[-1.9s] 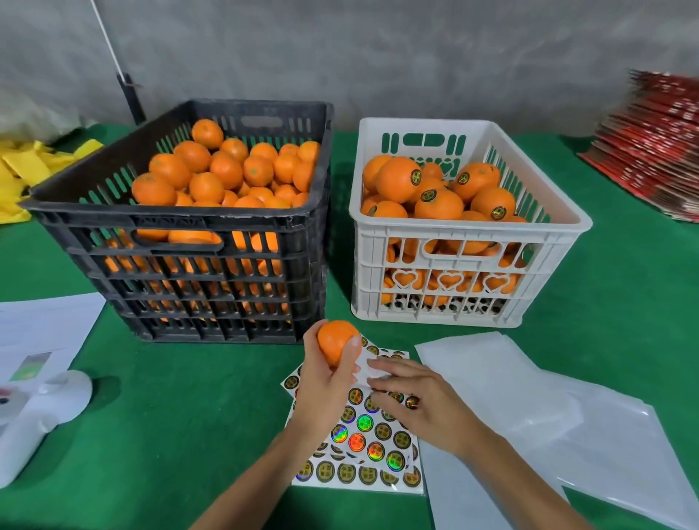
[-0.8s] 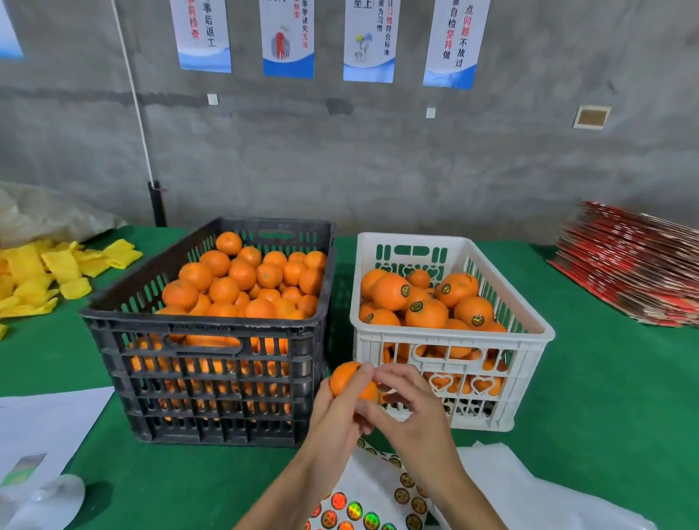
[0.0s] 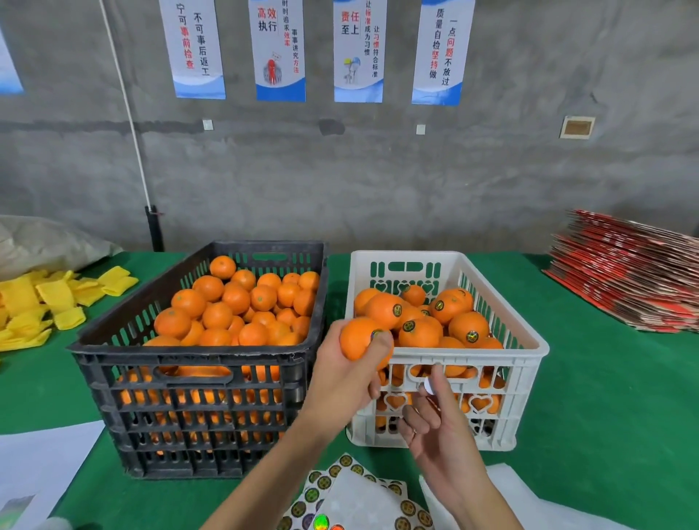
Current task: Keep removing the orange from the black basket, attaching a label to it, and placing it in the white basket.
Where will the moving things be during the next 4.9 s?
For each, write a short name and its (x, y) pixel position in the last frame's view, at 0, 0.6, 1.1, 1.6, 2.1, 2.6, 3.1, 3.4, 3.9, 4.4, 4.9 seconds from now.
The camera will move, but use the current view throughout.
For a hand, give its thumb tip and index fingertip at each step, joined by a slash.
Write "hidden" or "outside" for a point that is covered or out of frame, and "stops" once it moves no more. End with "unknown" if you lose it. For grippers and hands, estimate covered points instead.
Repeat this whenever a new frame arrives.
orange: hidden hidden hidden hidden (292, 277) (317, 281) (316, 290) (320, 293) (341, 282) (406, 280) hidden
round holographic sticker: (428, 386) (371, 327) (331, 286) (319, 291) (330, 293) (342, 296) (336, 291) (335, 306) (351, 280) hidden hidden
left hand: (388, 334)/(379, 331) (383, 264)/(367, 242) (207, 360)/(194, 354) (218, 360)/(205, 349) (299, 296)/(296, 250) (328, 293)/(314, 250) (334, 301)/(317, 263) (331, 314)/(323, 268) (358, 295)/(338, 254) (384, 318)/(369, 267) (255, 348)/(258, 317)
right hand: (430, 367)/(421, 396) (431, 269)/(432, 267) (341, 277)/(333, 265) (334, 279)/(323, 269) (302, 280)/(311, 246) (353, 277)/(356, 243) (346, 281)/(348, 243) (335, 300)/(347, 251) (352, 278)/(345, 266) (393, 278)/(405, 254) (381, 292)/(389, 269)

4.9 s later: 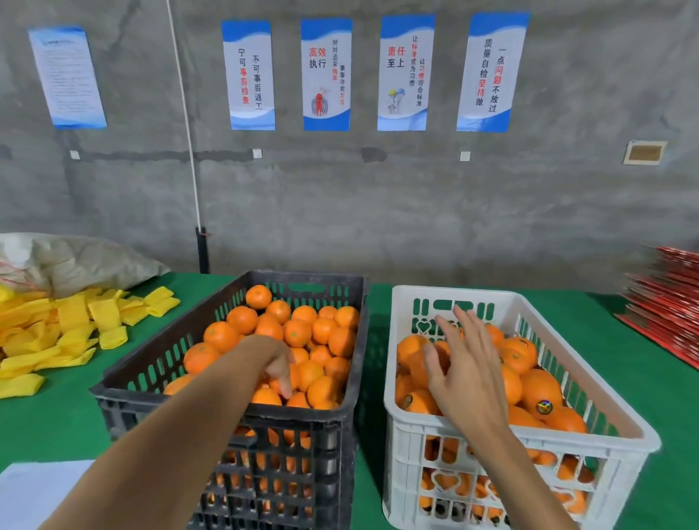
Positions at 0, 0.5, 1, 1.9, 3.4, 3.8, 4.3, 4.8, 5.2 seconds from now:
orange: hidden (351, 319) outside outside (449, 340) hidden hidden hidden hidden
orange: hidden hidden hidden hidden hidden hidden (334, 339) (417, 507) outside
left hand: (285, 392)/(290, 355) (357, 348)/(361, 293) outside/(389, 525) outside (360, 316)/(361, 284) unknown
right hand: (432, 345)/(441, 316) (405, 356)/(408, 326) outside outside (438, 333)/(444, 317) (434, 351)/(441, 342) (443, 350)/(442, 336) (432, 519)/(435, 474) outside

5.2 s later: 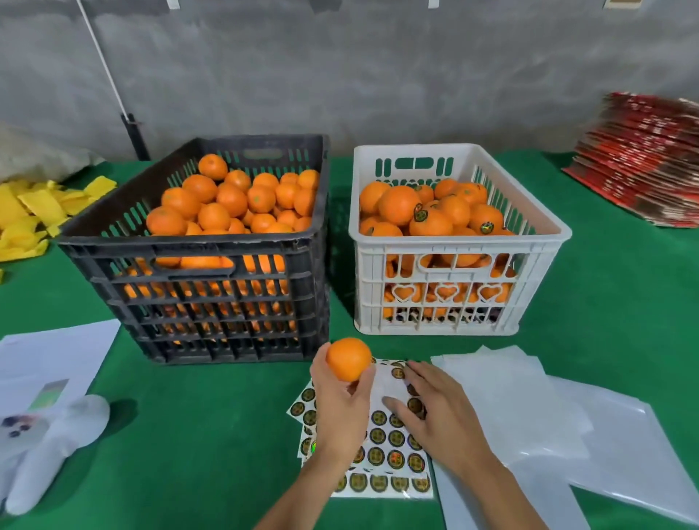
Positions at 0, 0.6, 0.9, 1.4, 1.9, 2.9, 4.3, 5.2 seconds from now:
orange: (349, 360) (352, 366) (353, 366) (353, 366) (354, 366) (404, 128) hidden hidden
orange: hidden hidden hidden hidden hidden hidden (379, 333) (364, 360)
left hand: (371, 368)/(331, 341) (374, 377)/(337, 345) (375, 376)/(339, 344) (375, 377)/(338, 345) (375, 378)/(338, 345) (393, 167)/(392, 100) (380, 354)/(385, 308) (379, 376)/(364, 341)
right hand: (386, 399)/(403, 365) (391, 376)/(389, 380) (385, 389)/(390, 373) (387, 391)/(389, 370) (396, 376)/(393, 380) (407, 145)/(422, 118) (372, 338)/(379, 304) (398, 394)/(397, 386)

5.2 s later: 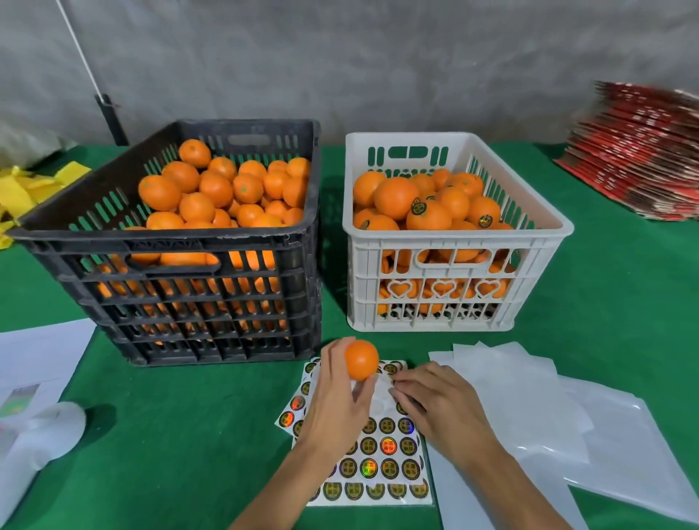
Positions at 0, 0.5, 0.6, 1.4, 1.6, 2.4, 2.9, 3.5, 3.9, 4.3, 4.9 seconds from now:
orange: (359, 360) (365, 366) (361, 364) (354, 362) (356, 364) (388, 273) hidden hidden hidden hidden hidden
orange: (159, 192) (159, 192) (159, 192) (159, 192) (159, 192) (159, 192) (159, 192) (221, 152) (296, 102) (379, 330) (353, 359)
round holographic sticker: hidden hidden hidden hidden (386, 382) (397, 270) hidden hidden hidden hidden hidden
left hand: (375, 376)/(359, 339) (382, 377)/(369, 336) (379, 378)/(365, 336) (369, 377)/(351, 341) (372, 380)/(358, 342) (406, 295)/(393, 245) (384, 146)/(396, 98) (169, 201)/(179, 179) (326, 164)/(311, 97) (396, 339)/(373, 299) (373, 363)/(345, 334)
right hand: (394, 393)/(394, 385) (369, 346)/(362, 344) (362, 347)/(356, 340) (392, 403)/(388, 394) (391, 375)/(381, 384) (399, 261)/(394, 239) (437, 147)/(440, 123) (381, 158)/(392, 130) (330, 154)/(335, 125) (396, 329)/(394, 301) (393, 379)/(387, 376)

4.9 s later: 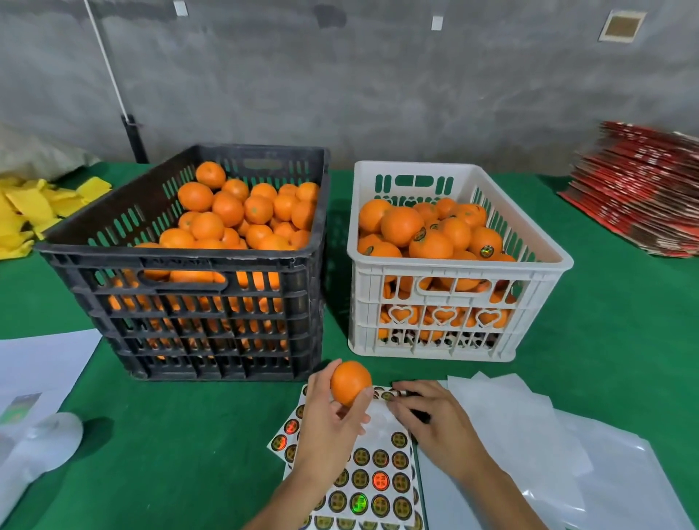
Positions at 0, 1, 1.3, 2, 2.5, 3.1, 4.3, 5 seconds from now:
orange: (351, 384) (371, 283) (436, 139) hidden hidden hidden hidden hidden
orange: hidden hidden hidden hidden hidden (357, 370) (342, 386) (403, 232)
left hand: (371, 389)/(344, 357) (389, 300)/(368, 254) (420, 182)/(435, 112) (181, 236)/(179, 244) (234, 216)/(223, 189) (374, 392)/(372, 354) (357, 406)/(353, 368) (388, 254)/(403, 192)
right hand: (391, 406)/(385, 402) (360, 307)/(390, 268) (415, 154)/(451, 126) (381, 208)/(394, 192) (386, 200)/(386, 193) (384, 386)/(375, 361) (390, 409)/(388, 415) (388, 247)/(404, 218)

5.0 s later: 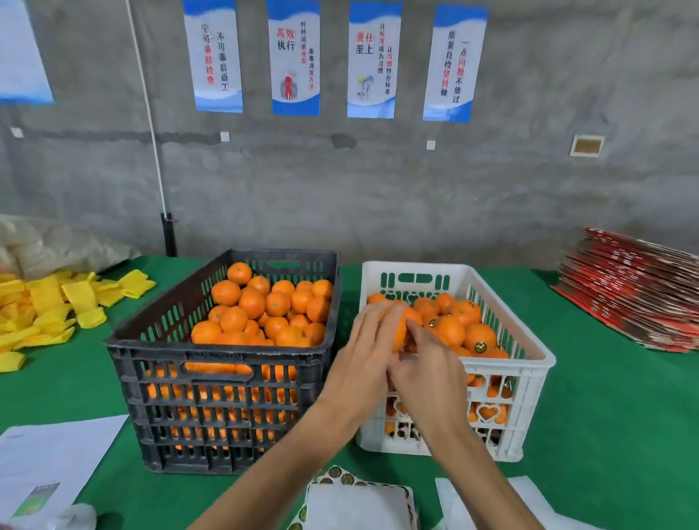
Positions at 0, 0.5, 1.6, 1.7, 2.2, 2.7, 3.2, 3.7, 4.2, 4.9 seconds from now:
orange: (404, 328) hidden (420, 304) (420, 304) (420, 304) (420, 304) (420, 304) (420, 304) (420, 304) hidden
orange: hidden hidden (363, 317) (367, 359) (336, 483) (327, 474) (326, 476) (325, 475) (348, 450) (425, 267)
left hand: (389, 351)/(399, 301) (294, 284)/(302, 257) (368, 341)/(367, 290) (367, 382)/(368, 332) (352, 503)/(343, 456) (338, 485)/(319, 448) (338, 485)/(321, 448) (336, 481)/(319, 444) (362, 467)/(345, 418) (428, 277)/(421, 245)
right hand: (389, 345)/(402, 320) (373, 284)/(382, 265) (355, 317)/(372, 283) (357, 363)/(374, 323) outside/(347, 494) outside outside/(340, 518) outside (359, 441)/(363, 411) (435, 270)/(433, 261)

